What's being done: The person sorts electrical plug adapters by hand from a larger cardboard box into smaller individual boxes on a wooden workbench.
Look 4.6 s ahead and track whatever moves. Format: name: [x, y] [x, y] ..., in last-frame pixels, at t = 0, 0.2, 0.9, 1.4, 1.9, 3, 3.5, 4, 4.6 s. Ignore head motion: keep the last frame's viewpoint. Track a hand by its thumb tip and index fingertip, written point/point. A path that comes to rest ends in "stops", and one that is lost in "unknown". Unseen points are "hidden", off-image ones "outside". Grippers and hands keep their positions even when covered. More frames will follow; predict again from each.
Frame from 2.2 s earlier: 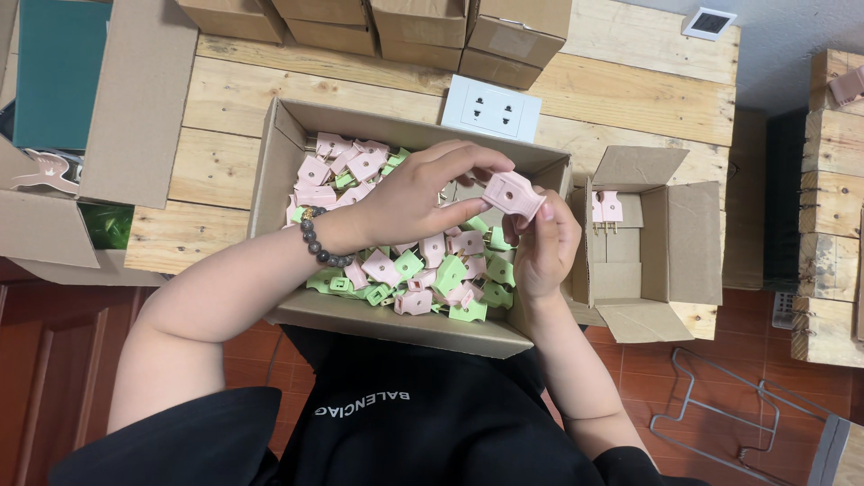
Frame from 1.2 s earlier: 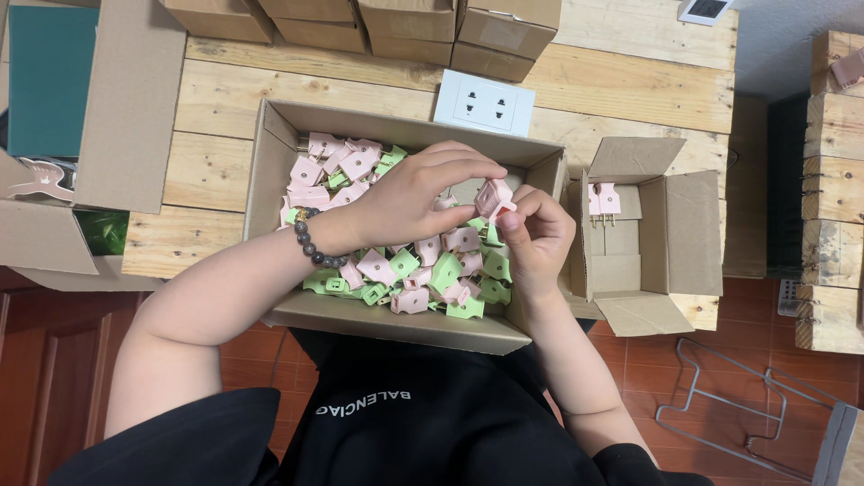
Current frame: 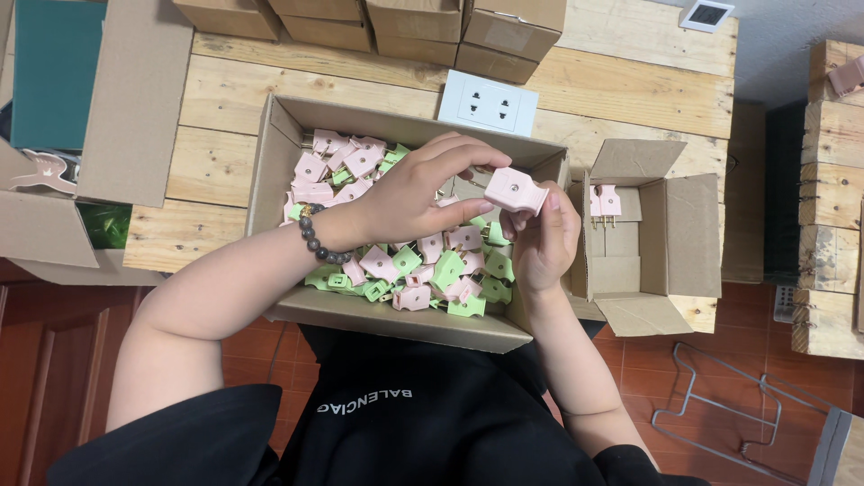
pink plug adapter: [514, 190] [513, 189] [500, 192] [511, 192] [496, 186] [499, 113] hidden hidden [495, 64]
left hand: [491, 203]/[506, 163] [486, 199]/[498, 171] [478, 202]/[499, 169] [480, 202]/[500, 189] [485, 202]/[505, 150] [499, 143]/[506, 100] [475, 104]/[468, 88] [465, 78]/[478, 85] [502, 92]/[499, 63]
right hand: [555, 193]/[523, 215] [546, 193]/[517, 219] [538, 196]/[518, 217] [535, 191]/[503, 209] [516, 196]/[501, 186] [526, 160]/[511, 157] [537, 132]/[530, 89] [526, 137]/[539, 111] [523, 132]/[530, 99]

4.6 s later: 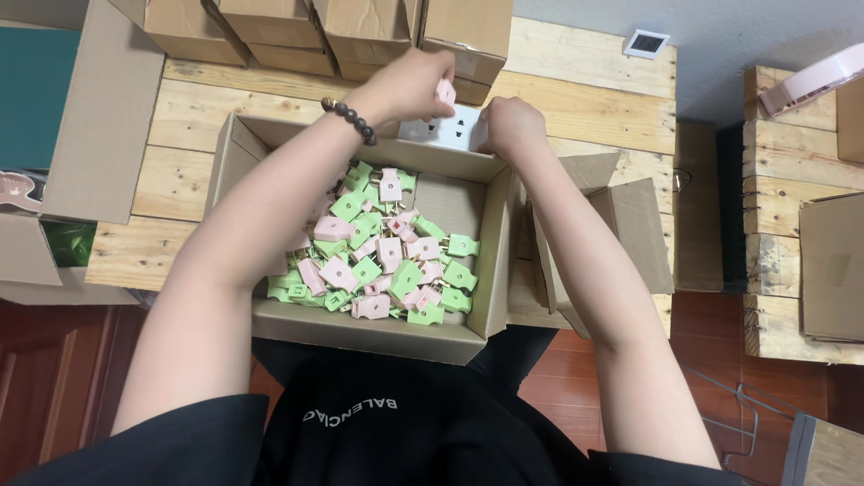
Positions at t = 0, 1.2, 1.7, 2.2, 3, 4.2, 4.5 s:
pink plug adapter: [445, 92] hidden [463, 87] [531, 154] [600, 225] [576, 220] [576, 220]
left hand: [454, 117]/[450, 90] [485, 112]/[487, 120] [462, 106]/[467, 78] [536, 170]/[542, 153] [374, 99]/[378, 85] [346, 112]/[352, 121] [343, 111]/[350, 122]
right hand: [482, 154]/[488, 123] [487, 158]/[503, 140] [485, 156]/[487, 126] [574, 140]/[550, 130] [610, 225]/[614, 238] [444, 203]/[438, 187] [379, 189]/[410, 192]

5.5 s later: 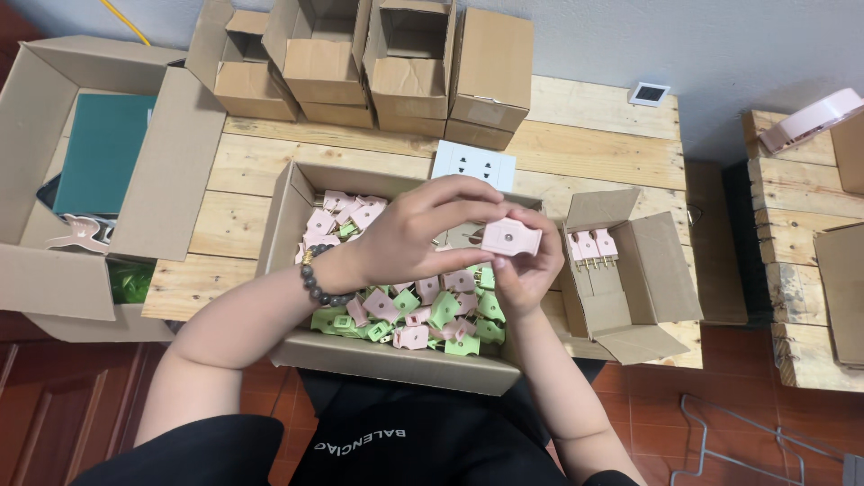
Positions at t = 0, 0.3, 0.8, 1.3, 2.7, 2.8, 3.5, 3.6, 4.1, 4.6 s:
pink plug adapter: [510, 238] [499, 234] [495, 233] [486, 234] [479, 230] [474, 227] [484, 225] stops
left hand: [495, 254]/[504, 215] [480, 241]/[494, 208] [478, 247]/[483, 207] [473, 238]/[487, 206] [473, 240]/[489, 207] [472, 235]/[488, 204] [467, 230]/[481, 201] [467, 227]/[479, 193] [472, 240]/[470, 201] [462, 216]/[481, 197]
right hand: [494, 255]/[517, 213] [498, 258]/[521, 225] [506, 254]/[512, 233] [479, 254]/[505, 229] [470, 232]/[477, 206] [476, 234]/[489, 204] [480, 244]/[502, 208] [489, 241]/[511, 204] [497, 241]/[502, 213] [482, 244]/[518, 214]

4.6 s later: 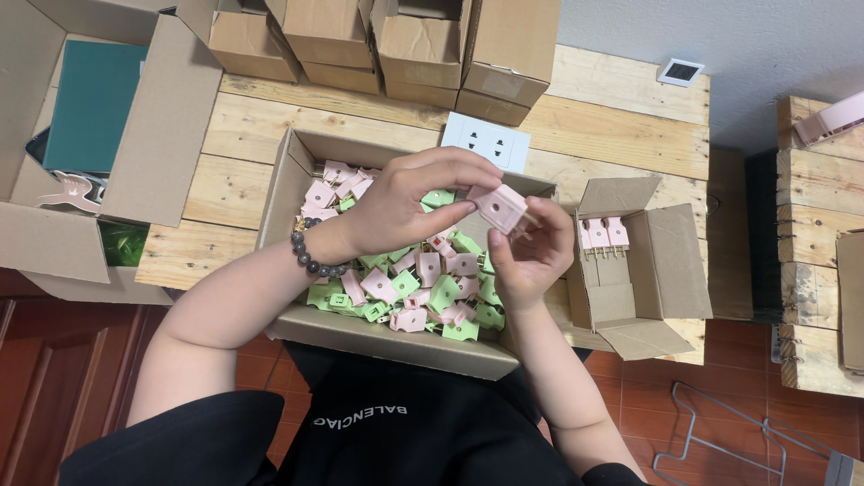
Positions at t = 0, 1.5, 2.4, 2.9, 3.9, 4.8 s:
pink plug adapter: [498, 207] [496, 213] [504, 209] [501, 202] [516, 116] hidden
left hand: [477, 202]/[499, 182] [490, 227]/[502, 190] [483, 212]/[506, 202] [480, 211]/[499, 165] [516, 144]/[531, 96] [494, 137]/[505, 125]
right hand: [495, 231]/[535, 200] [512, 238]/[537, 194] [528, 225]/[524, 204] [515, 224]/[537, 196] [500, 166]/[510, 132] [520, 166]/[518, 142]

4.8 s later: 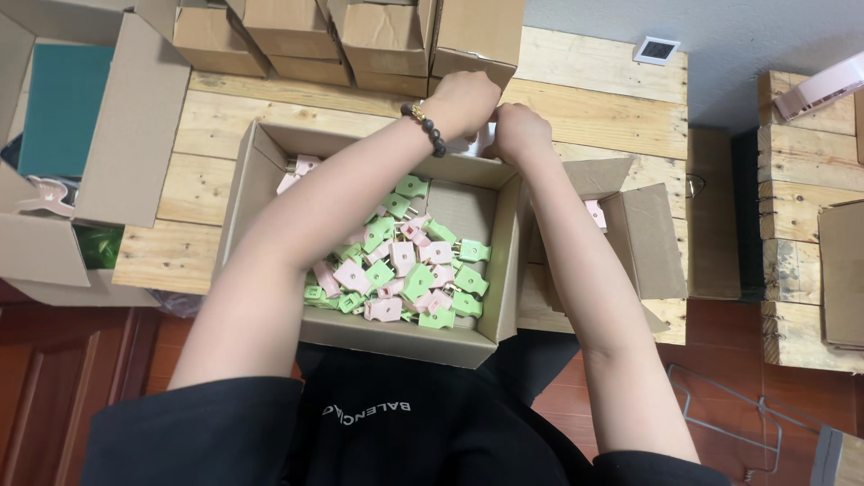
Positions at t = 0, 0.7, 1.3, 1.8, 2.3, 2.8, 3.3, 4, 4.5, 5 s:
pink plug adapter: hidden [484, 110] [447, 121] [453, 115] [448, 120] [440, 128] [579, 223] [578, 292] [556, 291] [556, 291]
small open cardboard box: [624, 246] [624, 246] [624, 246] [624, 246] [624, 246] [624, 246] [624, 246] [611, 251] [595, 256] [595, 256]
left hand: [465, 128]/[475, 116] [486, 135]/[489, 103] [434, 118]/[454, 123] [444, 128]/[456, 119] [432, 112]/[444, 111] [444, 148]/[442, 113] [455, 181]/[453, 134] [405, 141]/[391, 124] [405, 146]/[388, 130] [407, 144]/[388, 133]
right hand: [492, 155]/[489, 132] [489, 152]/[499, 133] [483, 159]/[497, 122] [486, 161]/[498, 129] [483, 157]/[495, 122] [502, 120]/[497, 96] [598, 229]/[599, 210] [579, 285]/[574, 273] [616, 280]/[620, 264] [459, 252]/[442, 229]

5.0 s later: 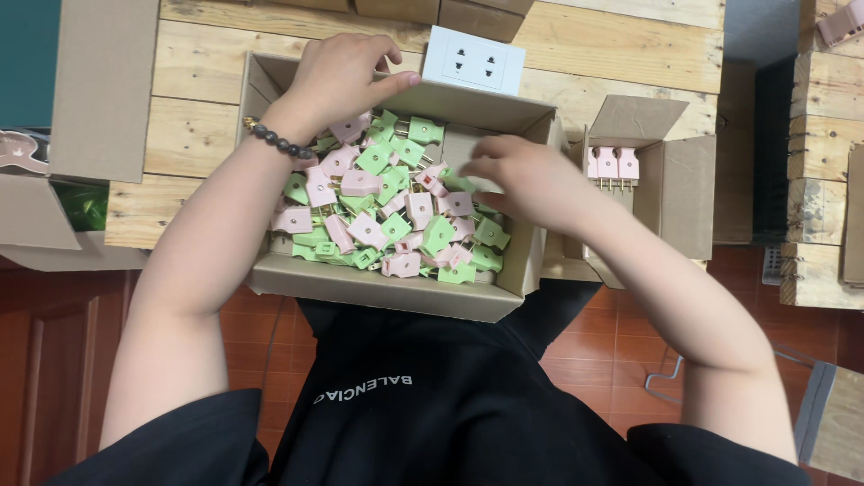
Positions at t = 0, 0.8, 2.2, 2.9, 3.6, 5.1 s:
left hand: [419, 76]/[394, 64] [476, 129]/[499, 89] [470, 163]/[462, 107] [468, 170]/[476, 114] [466, 153]/[476, 107] [465, 157]/[470, 111]
right hand: [479, 199]/[460, 174] [494, 164]/[517, 119] [517, 159]/[513, 111] [511, 167]/[520, 129] [500, 146]/[507, 111] [510, 168]/[507, 129]

